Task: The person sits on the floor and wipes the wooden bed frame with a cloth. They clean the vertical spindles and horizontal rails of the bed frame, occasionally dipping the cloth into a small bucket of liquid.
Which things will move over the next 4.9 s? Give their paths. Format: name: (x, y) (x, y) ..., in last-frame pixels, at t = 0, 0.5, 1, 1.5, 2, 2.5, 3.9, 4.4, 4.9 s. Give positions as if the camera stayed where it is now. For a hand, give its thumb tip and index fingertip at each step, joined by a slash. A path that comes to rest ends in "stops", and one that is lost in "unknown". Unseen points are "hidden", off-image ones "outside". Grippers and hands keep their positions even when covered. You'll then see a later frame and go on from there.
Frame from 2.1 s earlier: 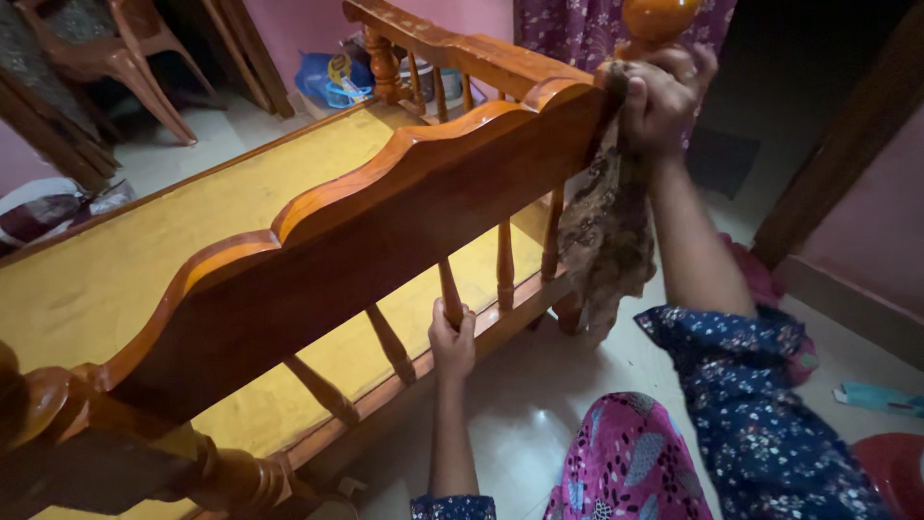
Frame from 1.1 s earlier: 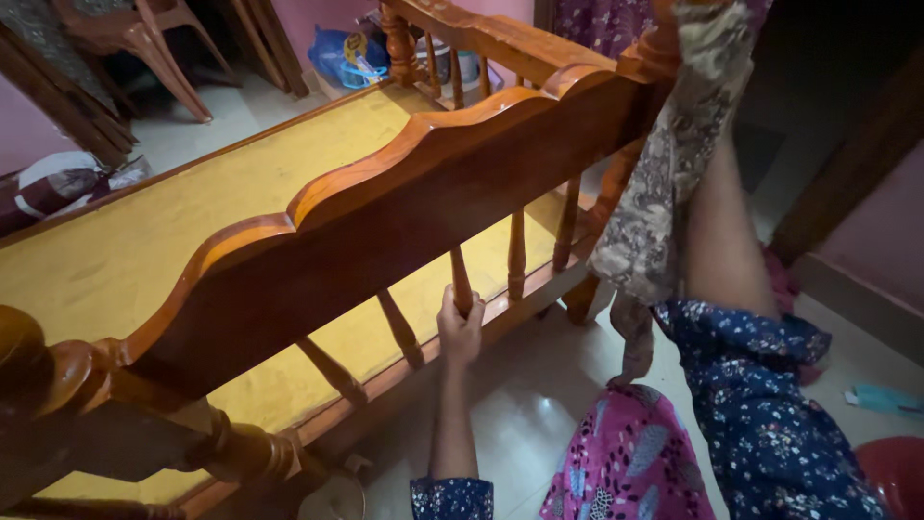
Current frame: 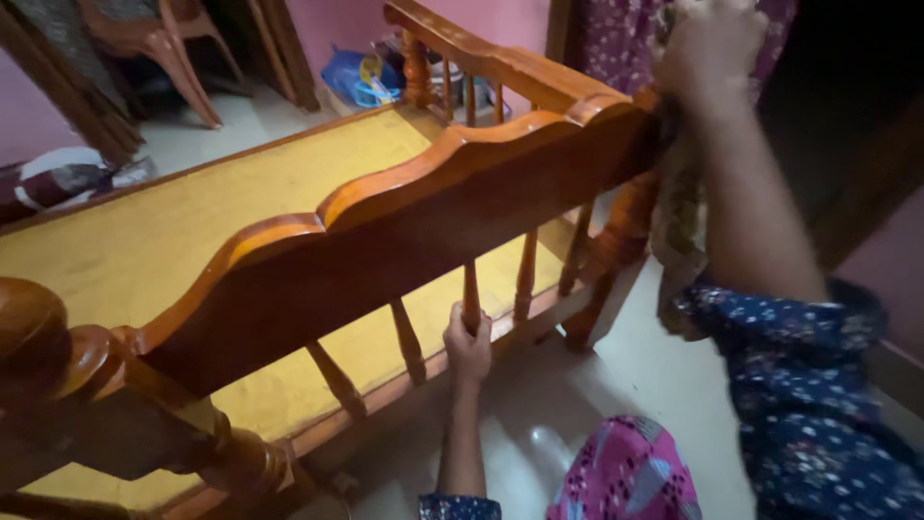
brown patterned cloth: (679, 202) (696, 186) (699, 188) (648, 210) (646, 239) (659, 239) (662, 242) (632, 268) (640, 252)
right hand: (650, 29)/outside (643, 43)/(666, 1) (695, 57)/(698, 26) (685, 64)/(753, 33) (694, 104)/(693, 99) (676, 112)/(676, 90) (679, 128)/(695, 121) (672, 123)/(660, 103) (623, 165)/(652, 83)

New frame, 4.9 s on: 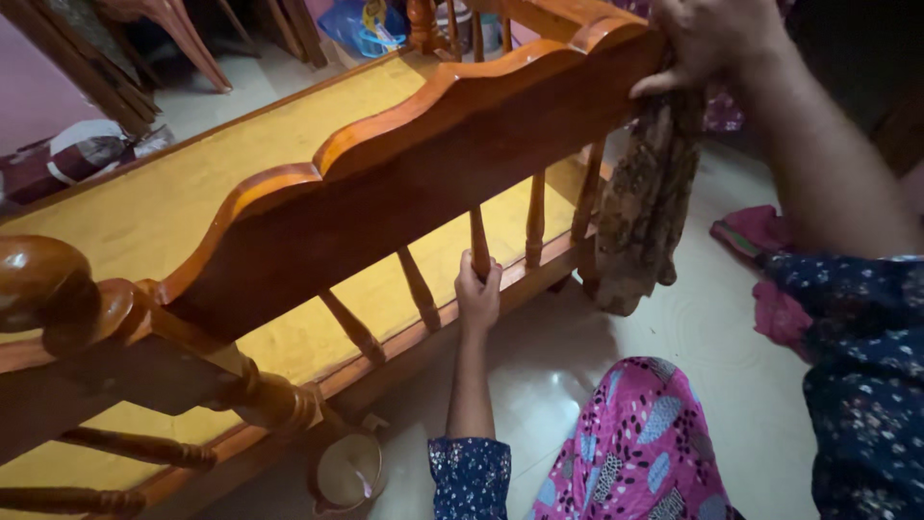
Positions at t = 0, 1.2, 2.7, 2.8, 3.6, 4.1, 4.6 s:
brown patterned cloth: (650, 195) (616, 214) (694, 182) (719, 152) (680, 200) (665, 199) (697, 200)
right hand: (633, 102)/(667, 10) (700, 80)/(748, 52) outside outside (775, 24)/(758, 50) (756, 21)/outside (698, 66)/(767, 4)

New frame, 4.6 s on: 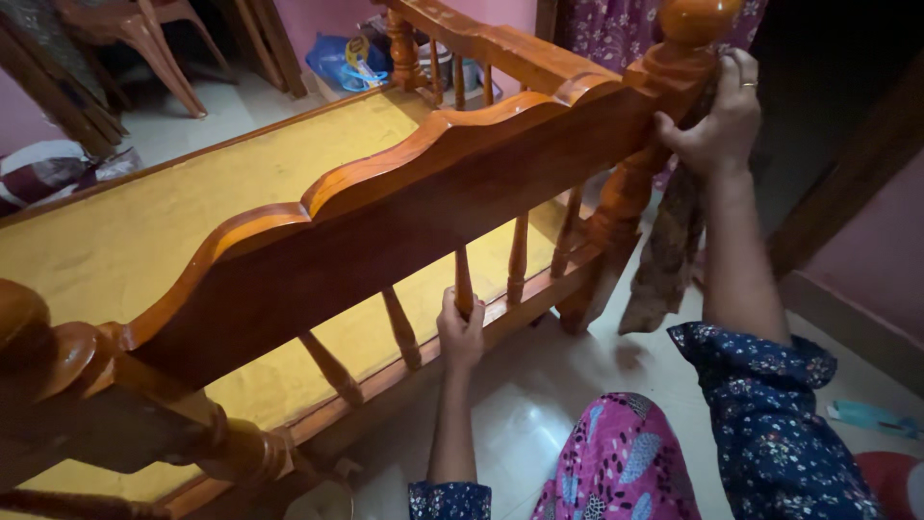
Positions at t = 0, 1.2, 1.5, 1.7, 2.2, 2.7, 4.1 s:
brown patterned cloth: (668, 238) (645, 265) (639, 268) (651, 249) (659, 253) (620, 289) (618, 311)
right hand: (662, 114)/(721, 60) (687, 99)/(684, 79) (670, 103)/(656, 88) (723, 96)/(710, 87) (653, 95)/(649, 70) (618, 171)/(663, 138) (629, 167)/(687, 155)

